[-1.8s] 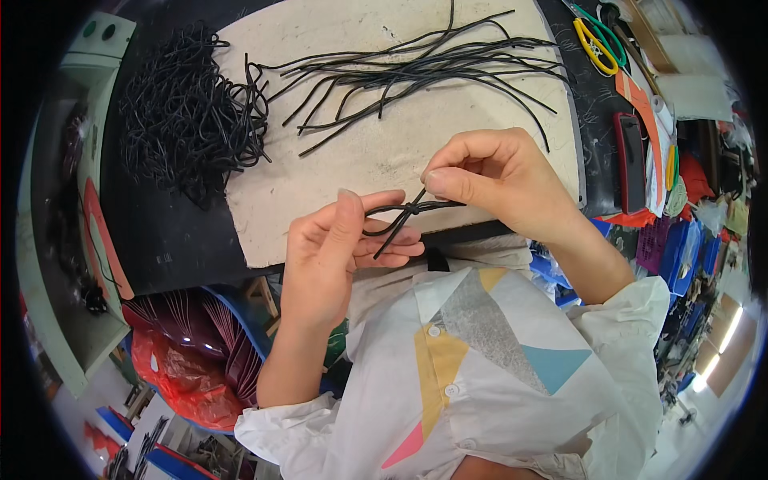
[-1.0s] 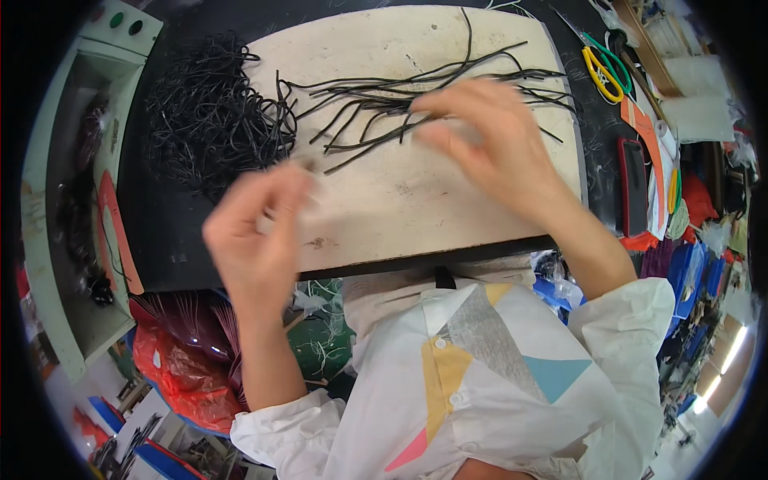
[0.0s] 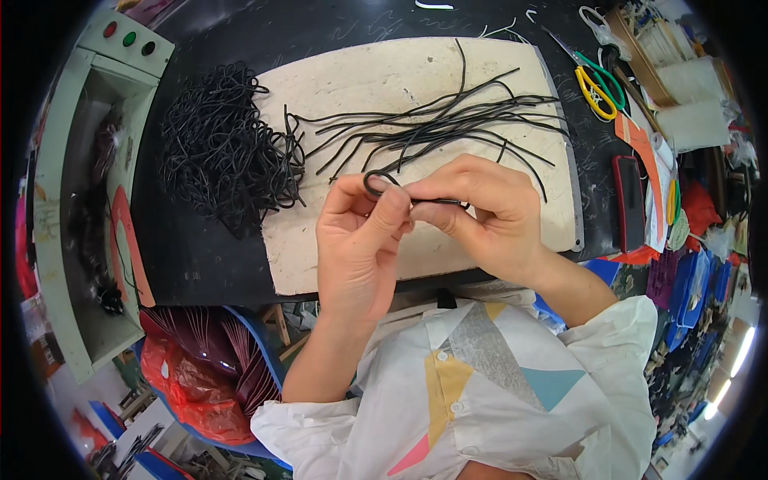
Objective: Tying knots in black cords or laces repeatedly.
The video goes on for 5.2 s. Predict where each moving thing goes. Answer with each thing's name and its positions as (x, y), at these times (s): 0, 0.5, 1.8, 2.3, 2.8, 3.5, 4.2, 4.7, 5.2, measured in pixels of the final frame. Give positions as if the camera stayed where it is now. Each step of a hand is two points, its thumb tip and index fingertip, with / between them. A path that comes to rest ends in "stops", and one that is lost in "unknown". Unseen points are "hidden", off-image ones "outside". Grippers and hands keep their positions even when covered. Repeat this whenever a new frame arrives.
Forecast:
black cord: (420, 200) (421, 220) (409, 216) (423, 242) (425, 245) (424, 251) (423, 247) (418, 243) (415, 237)
left hand: (392, 193)/(383, 177) (377, 221)/(369, 204) (387, 223)/(392, 215) (418, 253)/(418, 238) (414, 259)/(406, 239) (401, 245)/(411, 236) (409, 249)/(407, 235) (403, 243)/(410, 233) (398, 229)/(402, 223)
right hand: (425, 204)/(416, 191) (448, 222)/(447, 211) (442, 253)/(427, 244) (435, 239)/(425, 230) (451, 241)/(441, 235) (442, 238)/(429, 215) (445, 227)/(438, 221) (436, 253)/(439, 236) (443, 250)/(437, 237)

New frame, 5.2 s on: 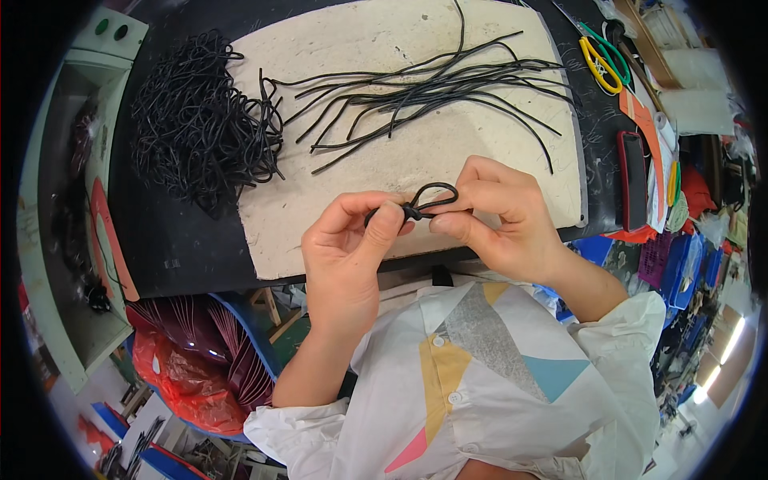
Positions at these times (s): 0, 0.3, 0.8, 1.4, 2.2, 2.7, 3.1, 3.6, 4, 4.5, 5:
black cord: (410, 211) (407, 221) (433, 228) (426, 231) hidden hidden hidden hidden hidden hidden hidden
black cord: hidden hidden hidden hidden (428, 86) (400, 115) (413, 124) (430, 170) (411, 174) (420, 170) (487, 180)
left hand: (391, 202)/(394, 195) (366, 195)/(378, 209) (423, 233)/(424, 203) (397, 230)/(408, 220) (210, 142)/(197, 121) (382, 128)/(376, 105) (360, 136)/(381, 127) (380, 177)/(375, 163) (384, 175)/(368, 160) (385, 169)/(396, 160) (418, 170)/(409, 152)
right hand: (443, 226)/(436, 211) (444, 236)/(445, 226) (456, 224)/(453, 210) (443, 219)/(431, 213) (446, 79)/(443, 80) (429, 113)/(423, 106) (434, 140)/(429, 124) (455, 176)/(460, 177) (427, 191)/(415, 167) (474, 208)/(469, 200) (496, 250)/(492, 231)

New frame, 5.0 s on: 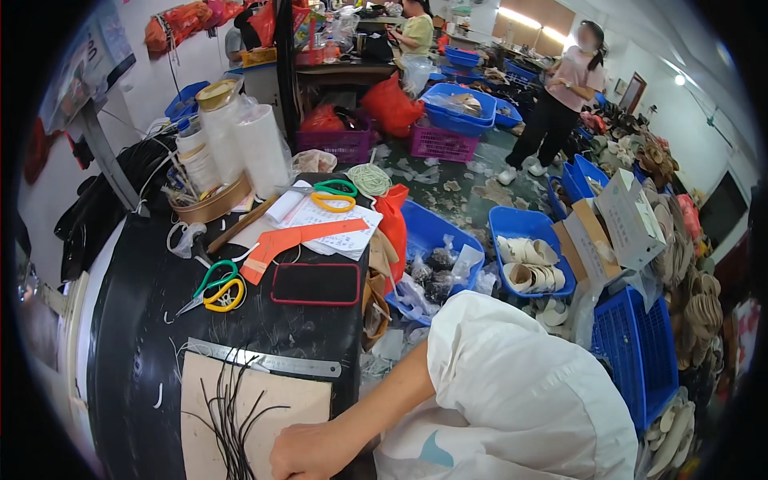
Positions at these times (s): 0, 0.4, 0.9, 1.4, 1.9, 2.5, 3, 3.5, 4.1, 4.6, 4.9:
black cord: outside (269, 466) outside outside outside outside outside outside stops
left hand: outside outside/(269, 477) outside outside outside outside outside outside stops
right hand: outside (282, 471)/(277, 465) outside/(240, 463) (273, 478)/(270, 478) outside outside outside outside outside outside outside

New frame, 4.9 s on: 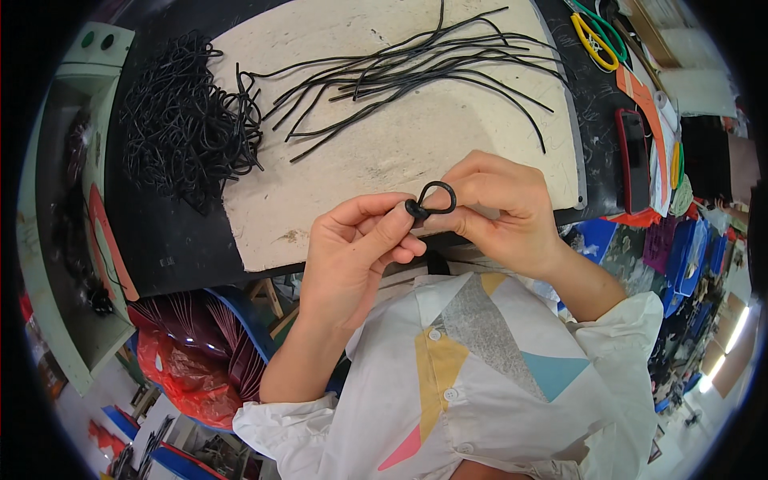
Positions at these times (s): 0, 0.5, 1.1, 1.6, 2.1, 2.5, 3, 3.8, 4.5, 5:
black cord: (416, 210) (401, 206) (427, 202) (440, 236) (420, 203) (411, 197) (414, 209) hidden hidden hidden
black cord: (404, 90) (404, 90) (404, 90) (404, 90) (404, 90) (404, 90) (404, 90) (398, 98) (377, 111) (396, 159)
left hand: (397, 212)/(406, 195) (371, 199)/(381, 196) (380, 187)/(393, 184) (425, 238)/(431, 223) (408, 229)/(397, 190) (368, 209)/(376, 192) (394, 224)/(400, 207) (191, 151)/(180, 137) (299, 126)/(309, 121) (377, 158)/(365, 117)
right hand: (437, 219)/(440, 205) (433, 214)/(444, 208) (447, 183)/(443, 181) (438, 205)/(438, 224) (432, 191)/(427, 193) (446, 167)/(426, 177) (438, 196)/(428, 195) (403, 106)/(392, 98) (399, 116)/(398, 100) (409, 164)/(402, 155)

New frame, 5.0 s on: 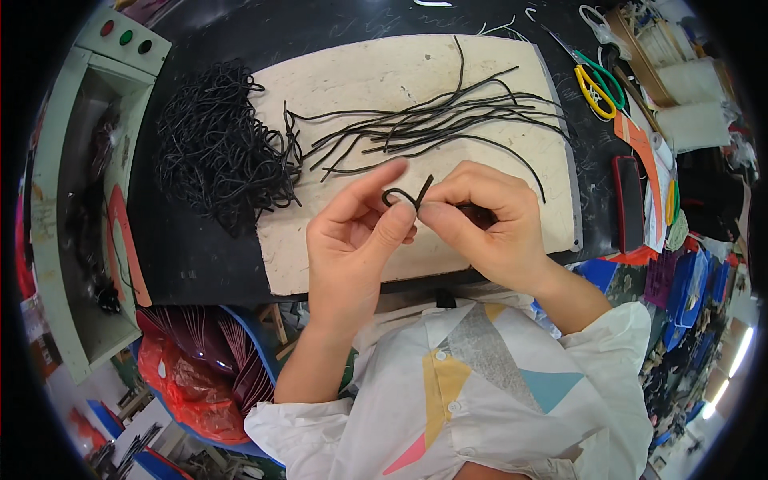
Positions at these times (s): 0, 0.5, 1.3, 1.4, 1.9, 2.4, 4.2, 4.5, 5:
black cord: (418, 206) (430, 230) (424, 235) (423, 232) (425, 275) (423, 245) (438, 251) (437, 261) (435, 262)
left hand: (409, 208)/(399, 171) (421, 245)/(421, 219) (418, 251)/(415, 240) (415, 244)/(412, 235) (417, 275)/(422, 272) (418, 255)/(423, 247) (420, 256)/(420, 240) (419, 258)/(423, 243) (420, 260)/(423, 246)
right hand: (433, 214)/(428, 206) (439, 224)/(434, 226) (446, 233)/(454, 222) (443, 237)/(450, 223) (442, 184)/(431, 175) (431, 251)/(425, 232) (456, 237)/(444, 219) (461, 250)/(447, 231) (452, 253)/(441, 234)

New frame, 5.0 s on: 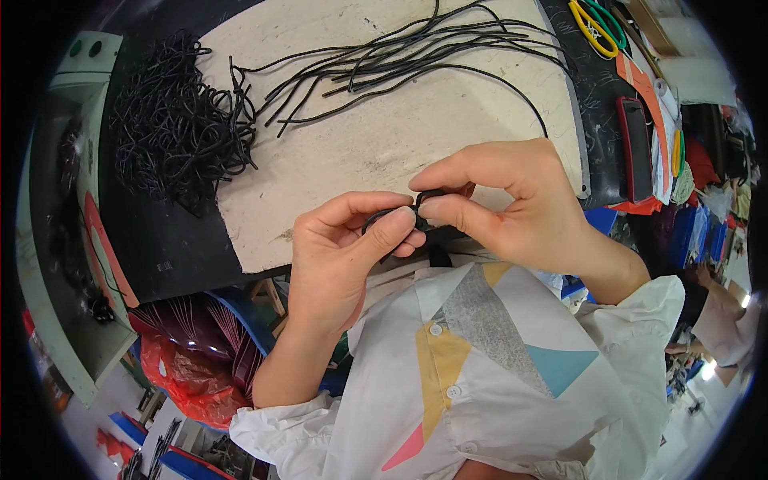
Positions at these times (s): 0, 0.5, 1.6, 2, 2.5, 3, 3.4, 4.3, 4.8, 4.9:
black cord: (420, 217) (411, 202) (404, 196) (432, 190) (427, 225) (432, 226) (420, 208) (238, 88) stops
black cord: (419, 72) (419, 72) (419, 72) (419, 72) (419, 72) (419, 72) (419, 72) (398, 130) (418, 173) (416, 177)
left hand: (402, 216)/(404, 198) (395, 203)/(391, 185) (362, 179)/(370, 185) (409, 198)/(401, 163) (410, 225)/(415, 212) (416, 244)/(422, 218) (385, 210)/(389, 185) (354, 166)/(350, 145) (403, 185)/(402, 156) (398, 189)/(396, 166)
right hand: (440, 205)/(424, 182) (430, 196)/(430, 181) (451, 213)/(453, 203) (459, 190)/(451, 174) (438, 202)/(432, 203) (444, 192)/(428, 212) (444, 176)/(430, 180) (423, 131)/(417, 113) (428, 163)/(423, 175) (432, 167)/(427, 182)

